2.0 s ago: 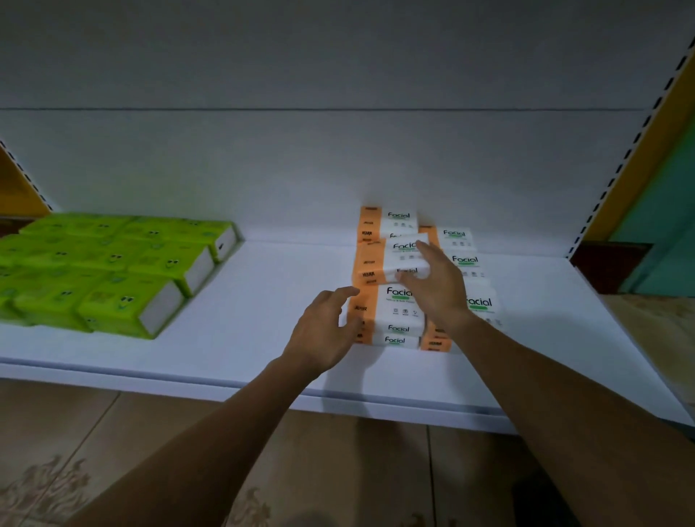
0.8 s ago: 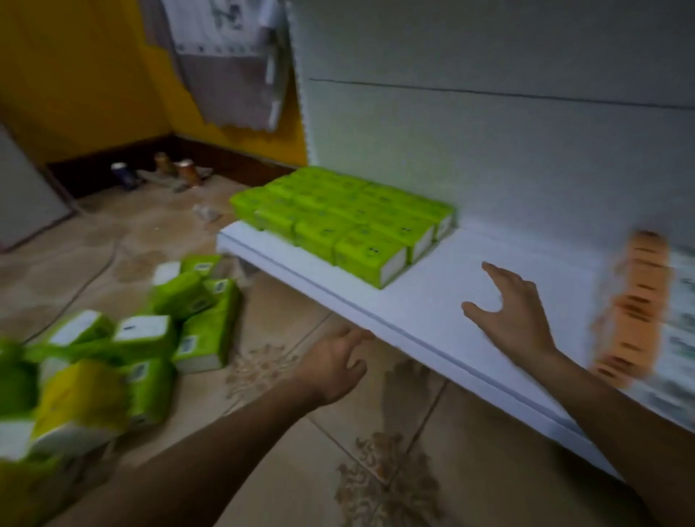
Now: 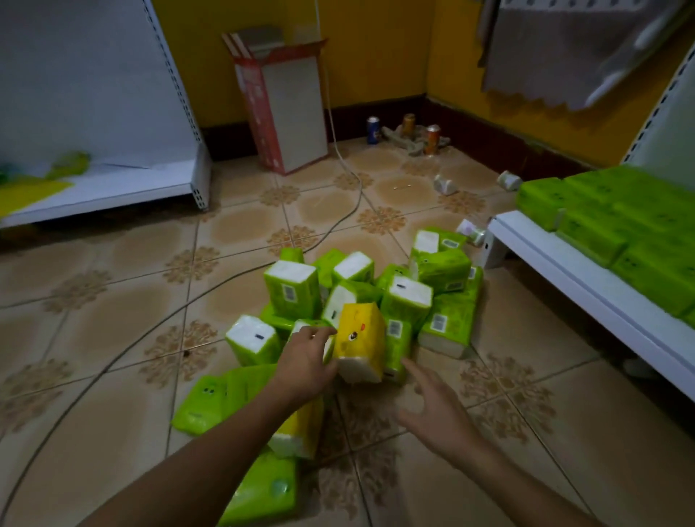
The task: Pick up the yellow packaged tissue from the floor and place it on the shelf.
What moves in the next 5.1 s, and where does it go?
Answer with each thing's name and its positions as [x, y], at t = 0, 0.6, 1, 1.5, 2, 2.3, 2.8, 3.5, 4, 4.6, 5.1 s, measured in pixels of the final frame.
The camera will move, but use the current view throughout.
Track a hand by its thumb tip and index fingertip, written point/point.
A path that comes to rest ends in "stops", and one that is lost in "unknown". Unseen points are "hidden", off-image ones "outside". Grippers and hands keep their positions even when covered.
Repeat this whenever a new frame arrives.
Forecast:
yellow tissue pack: [359, 341] [389, 339] [431, 273] outside outside outside outside outside outside stops
yellow tissue pack: [299, 429] [299, 429] [299, 429] [299, 429] [299, 429] [299, 429] [299, 429] [299, 429] [299, 429] [299, 429] [304, 405]
left hand: [343, 354]/[333, 324] [377, 376]/[381, 344] [429, 295]/[413, 266] outside outside outside outside outside outside [242, 235]/[232, 242] [277, 403]/[235, 425]
right hand: [391, 410]/[398, 354] [376, 366]/[400, 347] [420, 300]/[448, 292] outside unknown

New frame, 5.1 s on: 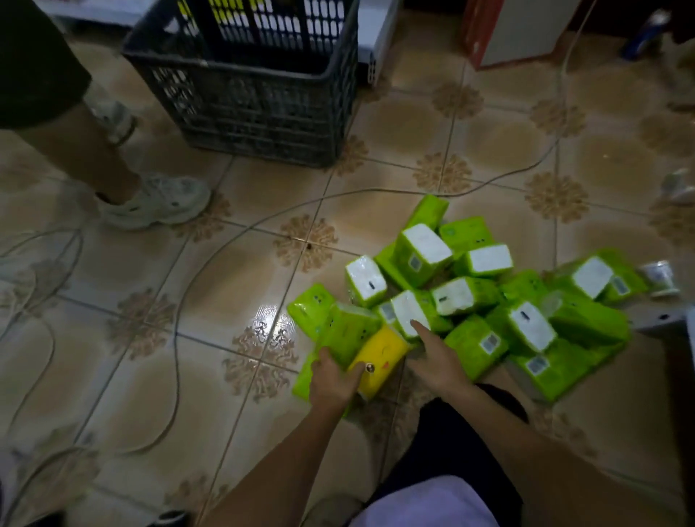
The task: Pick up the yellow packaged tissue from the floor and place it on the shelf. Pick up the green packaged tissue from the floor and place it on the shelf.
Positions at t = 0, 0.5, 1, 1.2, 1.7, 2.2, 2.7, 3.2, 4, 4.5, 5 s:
yellow tissue pack: [380, 361] [419, 323] outside outside hidden hidden hidden hidden hidden hidden hidden
green tissue pack: [586, 318] [586, 318] [586, 318] [586, 318] [586, 318] [586, 318] [586, 318] [586, 318] [586, 318] [592, 320] [623, 331]
left hand: [364, 362]/[328, 350] [405, 320]/[399, 329] [580, 156]/[598, 117] outside unknown
right hand: [406, 360]/[412, 320] [432, 346]/[435, 303] [659, 198]/outside outside unknown

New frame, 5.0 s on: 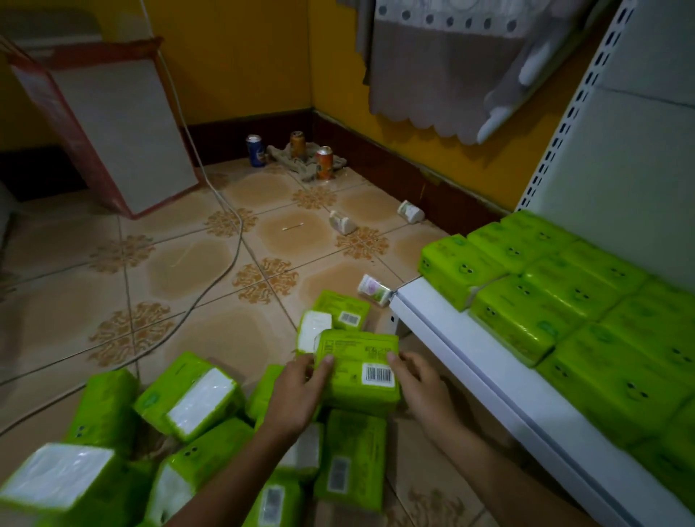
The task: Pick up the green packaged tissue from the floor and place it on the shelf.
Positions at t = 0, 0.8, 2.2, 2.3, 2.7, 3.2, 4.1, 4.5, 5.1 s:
green tissue pack: [357, 369] [367, 382] [364, 351] [363, 340] [389, 281] [531, 234] [534, 218] [540, 216] [540, 216]
left hand: [340, 355]/[332, 371] [356, 356]/[348, 364] [336, 329]/[317, 314] [335, 327]/[320, 311] [367, 263]/[355, 246] [479, 279]/[484, 265] [482, 296]/[464, 264] [422, 321]/[411, 290] [279, 359]/[270, 338]
right hand: [384, 354]/[384, 355] [413, 358]/[411, 349] [352, 396]/[402, 309] [350, 383]/[398, 297] [393, 308]/[426, 247] [542, 250]/[590, 222] [547, 234]/[589, 210] [499, 250]/[531, 208] [312, 334]/[320, 288]

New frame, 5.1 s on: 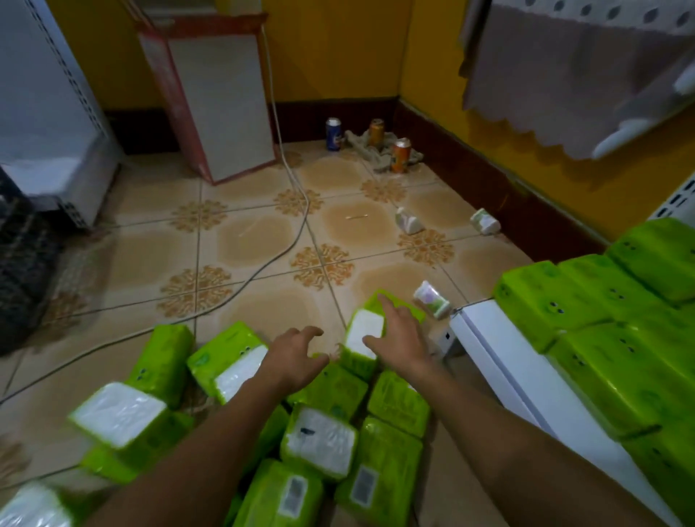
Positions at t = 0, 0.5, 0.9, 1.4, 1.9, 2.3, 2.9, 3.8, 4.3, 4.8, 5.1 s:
green tissue pack: [364, 340] [363, 348] [365, 325] [367, 309] [436, 276] [517, 281] [594, 276] [602, 269] [614, 269] stops
green tissue pack: [397, 309] [397, 309] [397, 309] [397, 309] [397, 309] [397, 309] [397, 309] [397, 309] [397, 309] [387, 321] [387, 319]
left hand: [325, 354]/[319, 329] [338, 378]/[338, 349] [333, 362]/[319, 317] [370, 339]/[332, 283] [434, 303]/[415, 260] [494, 325]/[490, 278] [491, 341]/[482, 316] [487, 351]/[467, 333] [410, 347]/[400, 326] [324, 342]/[320, 324] [332, 341]/[334, 319]
right hand: [362, 335]/[378, 290] [387, 354]/[350, 319] [370, 333]/[384, 298] [366, 305]/[401, 257] [442, 311]/[474, 252] [535, 314]/[583, 260] [618, 310]/[675, 274] [619, 297]/[690, 271] [466, 281]/[483, 241] [393, 335]/[405, 297] [388, 345]/[404, 307]

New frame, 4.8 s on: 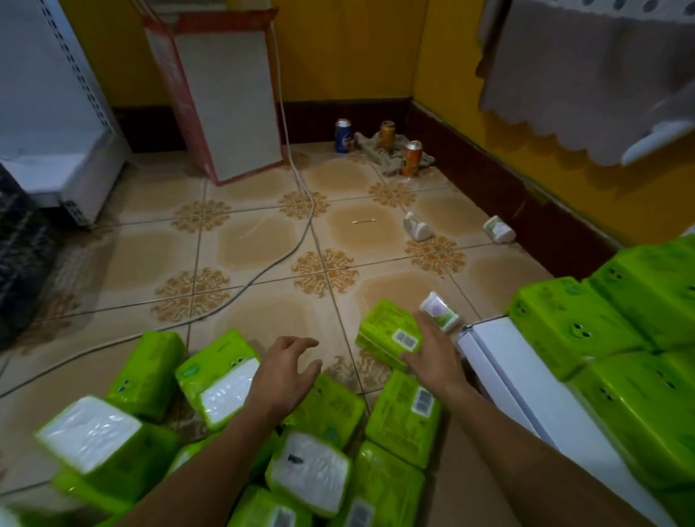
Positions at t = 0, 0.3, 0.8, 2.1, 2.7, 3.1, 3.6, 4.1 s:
green tissue pack: [391, 335] [391, 332] [391, 334] [404, 311] [579, 301] [596, 300] [591, 296] [597, 305]
left hand: [320, 357]/[318, 337] [329, 356]/[332, 332] [335, 362]/[339, 345] [387, 342]/[373, 325] [555, 322]/[545, 282] [536, 366]/[529, 337] [500, 369]/[504, 344] [365, 383]/[367, 365]
right hand: [396, 351]/[411, 309] [391, 360]/[410, 320] [410, 352]/[408, 334] [422, 297]/[439, 272] [567, 344]/[638, 298] [605, 339]/[669, 302] [575, 330]/[637, 310] [434, 361]/[433, 341]

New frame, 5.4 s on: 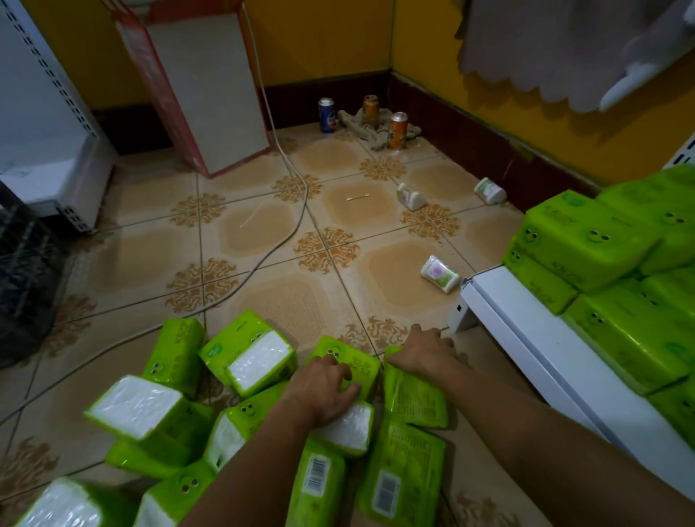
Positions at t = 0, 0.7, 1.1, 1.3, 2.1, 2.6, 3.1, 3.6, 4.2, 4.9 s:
green tissue pack: [416, 391] [412, 387] [415, 399] [424, 397] [386, 291] [437, 246] outside outside outside outside
left hand: [358, 381]/[350, 372] [360, 376]/[348, 372] [355, 374]/[343, 370] [357, 368]/[347, 364] [372, 318]/[356, 293] [410, 296]/[393, 253] [639, 311]/[619, 246] [624, 359]/[578, 331] [599, 382]/[559, 343] [422, 415]/[411, 387]
right hand: [385, 353]/[416, 333] [380, 363]/[414, 339] [381, 363]/[415, 345] [394, 359]/[414, 345] [392, 305]/[407, 264] [439, 279]/[446, 221] [672, 285]/outside outside outside [506, 357]/[496, 337]

